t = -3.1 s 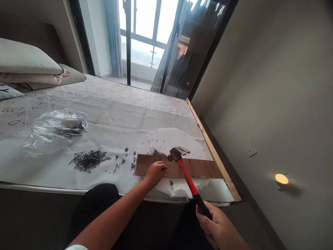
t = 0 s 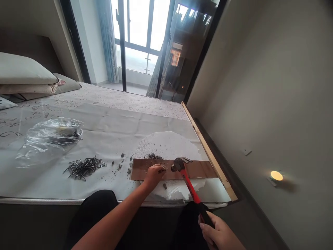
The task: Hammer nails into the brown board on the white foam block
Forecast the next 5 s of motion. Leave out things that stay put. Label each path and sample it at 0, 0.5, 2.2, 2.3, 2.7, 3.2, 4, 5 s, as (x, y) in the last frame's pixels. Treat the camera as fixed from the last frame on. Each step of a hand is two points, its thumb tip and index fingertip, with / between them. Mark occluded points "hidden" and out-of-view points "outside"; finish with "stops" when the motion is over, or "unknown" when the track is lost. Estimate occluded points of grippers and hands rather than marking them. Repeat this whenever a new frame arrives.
claw hammer with red and black handle: (193, 192) (191, 192) hidden hidden (188, 153) (184, 157) (188, 160) (188, 160)
left hand: (166, 171)/(168, 173) (165, 172)/(167, 174) (147, 161)/(153, 158) (144, 159)/(149, 155) (134, 157)/(138, 153) (139, 161)/(142, 157) (141, 170)/(141, 163) (143, 167)/(143, 160)

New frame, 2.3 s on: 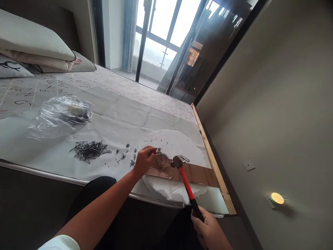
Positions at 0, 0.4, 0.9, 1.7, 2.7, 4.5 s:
claw hammer with red and black handle: hidden (193, 156) (189, 160) (192, 164) stops
left hand: (152, 154)/(158, 151) (142, 150)/(146, 146) (145, 154)/(148, 151) (146, 163)/(147, 157) (148, 161)/(148, 154) (154, 158)/(157, 157)

